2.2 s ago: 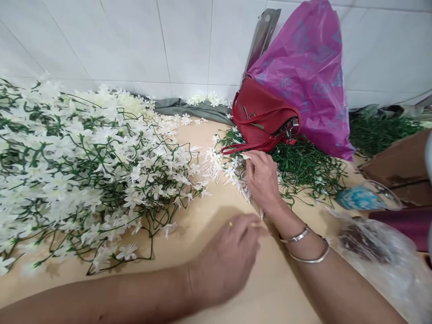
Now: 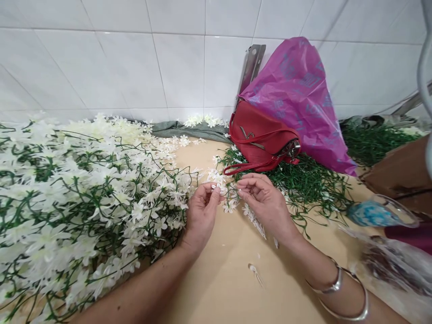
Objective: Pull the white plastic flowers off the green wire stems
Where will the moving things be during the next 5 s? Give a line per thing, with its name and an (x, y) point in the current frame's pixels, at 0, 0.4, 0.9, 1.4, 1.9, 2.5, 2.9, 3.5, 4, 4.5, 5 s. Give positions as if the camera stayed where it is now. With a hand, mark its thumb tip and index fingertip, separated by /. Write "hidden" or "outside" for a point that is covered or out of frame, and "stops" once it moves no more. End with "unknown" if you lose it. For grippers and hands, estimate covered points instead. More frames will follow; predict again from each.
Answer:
small white plastic flower: hidden hidden hidden (228, 192) (227, 190) (239, 194) (236, 194) (237, 194) (237, 193) (235, 191) (249, 183)
left hand: (221, 187)/(220, 190) (225, 189)/(220, 189) (215, 185)/(215, 189) (218, 185)/(221, 189) (222, 189)/(225, 190) (233, 200)/(244, 193) (232, 198)/(237, 192) (232, 198)/(237, 194) (233, 199)/(235, 196) (230, 196)/(234, 194) (221, 193)/(226, 188)
right hand: (240, 189)/(238, 185) (241, 186)/(245, 180) (234, 202)/(232, 202) (242, 197)/(242, 201) (235, 195)/(236, 196) (236, 198)/(242, 190) (234, 198)/(240, 190) (233, 197)/(236, 193) (235, 192)/(240, 195) (235, 191)/(239, 196) (246, 182)/(253, 182)

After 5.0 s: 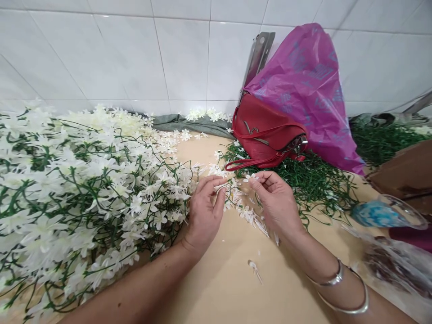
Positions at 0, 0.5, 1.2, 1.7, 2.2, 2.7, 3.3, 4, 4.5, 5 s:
small white plastic flower: (252, 179) (251, 178) (246, 190) (243, 192) (240, 196) (237, 197) (237, 196) (236, 194) (231, 203) (233, 193)
left hand: (222, 189)/(228, 183) (224, 187)/(228, 183) (236, 192)/(236, 200) (232, 190)/(233, 193) (233, 193)/(234, 198) (233, 195)/(233, 202) (234, 195)/(235, 201) (232, 196)/(233, 202) (221, 184)/(219, 183) (222, 193)/(231, 187)
right hand: (249, 178)/(256, 179) (248, 178)/(252, 176) (243, 188)/(241, 190) (244, 190)/(244, 187) (240, 194)/(243, 194) (237, 196)/(240, 196) (238, 195)/(238, 194) (236, 196)/(240, 199) (234, 192)/(238, 193) (240, 197)/(242, 200)

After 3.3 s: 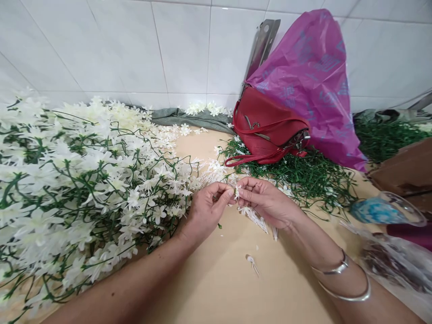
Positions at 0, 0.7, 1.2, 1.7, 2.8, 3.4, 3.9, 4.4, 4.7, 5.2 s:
small white plastic flower: (236, 192) (236, 189) (230, 198) (232, 189) (229, 184) (226, 181) (228, 181) (234, 182) (234, 186) (238, 186)
left hand: (233, 190)/(234, 196) (231, 191)/(232, 198) (220, 179)/(219, 178) (221, 188)/(230, 183) (224, 183)/(225, 183) (226, 182)/(222, 183) (227, 185)/(223, 182) (233, 190)/(233, 190) (234, 188)/(233, 187) (223, 178)/(224, 175)
right hand: (237, 190)/(238, 189) (235, 191)/(239, 194) (233, 187)/(237, 188) (239, 192)/(241, 196) (236, 185)/(243, 183) (240, 182)/(249, 183) (233, 187)/(237, 188) (234, 189)/(239, 178) (238, 185)/(235, 188) (237, 185)/(240, 189)

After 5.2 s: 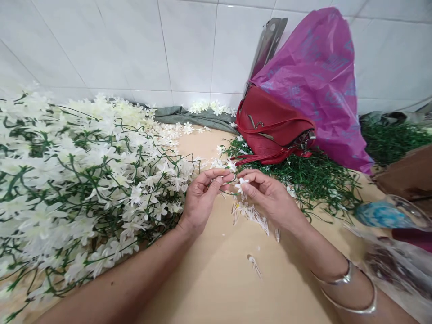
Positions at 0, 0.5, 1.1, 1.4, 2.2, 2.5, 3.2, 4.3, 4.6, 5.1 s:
small white plastic flower: (242, 185) (243, 183) (259, 181) (256, 181) (245, 185) (241, 186) (236, 188) (236, 188) (268, 164) hidden
short green wire stem: (229, 184) (231, 181) (240, 182) (237, 184) (230, 201) (230, 203) (228, 205) (229, 205) hidden hidden
left hand: (226, 177)/(227, 174) (228, 179)/(229, 170) (234, 186)/(235, 187) (234, 184)/(237, 182) (236, 188)/(239, 189) (235, 190)/(236, 195) (232, 189)/(232, 194) (234, 190)/(236, 195) (222, 180)/(231, 180) (224, 182)/(231, 177)
right hand: (240, 184)/(243, 189) (241, 182)/(245, 185) (255, 180)/(253, 180) (254, 181)/(253, 183) (244, 184)/(244, 186) (239, 187)/(243, 189) (236, 190)/(240, 190) (235, 190)/(240, 191) (265, 164)/(270, 167) (238, 198)/(242, 193)

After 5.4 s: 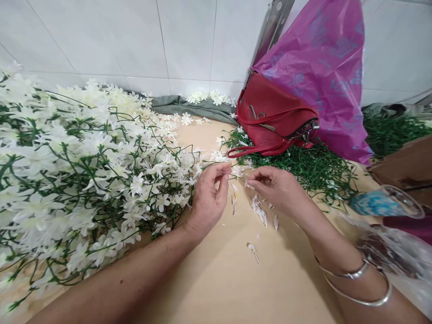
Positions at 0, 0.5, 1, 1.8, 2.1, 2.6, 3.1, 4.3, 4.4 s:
short green wire stem: hidden hidden hidden hidden hidden hidden (233, 173) (235, 161) (237, 165)
small white plastic flower: (239, 171) (239, 178) (227, 174) (230, 176) (240, 179) (241, 177) (250, 167) (244, 177) (244, 184)
left hand: (227, 176)/(231, 167) (235, 179)/(235, 181) (228, 173)/(227, 173) (231, 175)/(236, 177) (236, 180)/(245, 176) (234, 180)/(240, 179) (229, 179)/(232, 169) (230, 171)/(234, 163) (232, 172)/(238, 170)
right hand: (246, 182)/(250, 188) (245, 170)/(246, 175) (227, 192)/(228, 194) (234, 183)/(236, 185) (236, 180)/(245, 177) (237, 179)/(240, 172) (250, 169)/(257, 171) (243, 175)/(249, 179) (242, 183)/(248, 187)

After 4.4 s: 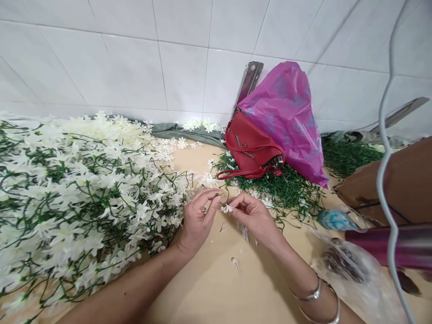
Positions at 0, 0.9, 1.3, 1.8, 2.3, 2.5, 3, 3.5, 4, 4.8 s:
short green wire stem: (222, 192) (225, 213) (226, 215) (225, 217) (223, 218) (225, 218) (224, 219) (235, 230) (232, 245) (219, 225)
small white plastic flower: (227, 208) (234, 206) (232, 208) (231, 211) (228, 210) (230, 209) (230, 211) (244, 224) (240, 236) (212, 220)
left hand: (217, 198)/(223, 196) (224, 208)/(228, 208) (226, 209)/(229, 210) (224, 211)/(226, 215) (223, 211)/(225, 216) (225, 211)/(227, 214) (224, 211)/(226, 216) (232, 224)/(239, 221) (229, 233)/(232, 236) (222, 208)/(223, 204)
right hand: (225, 207)/(230, 209) (233, 204)/(233, 209) (232, 207)/(234, 210) (229, 209)/(230, 213) (226, 208)/(229, 213) (227, 208)/(230, 208) (227, 209)/(230, 212) (242, 197)/(241, 196) (226, 192)/(223, 197) (226, 197)/(224, 200)

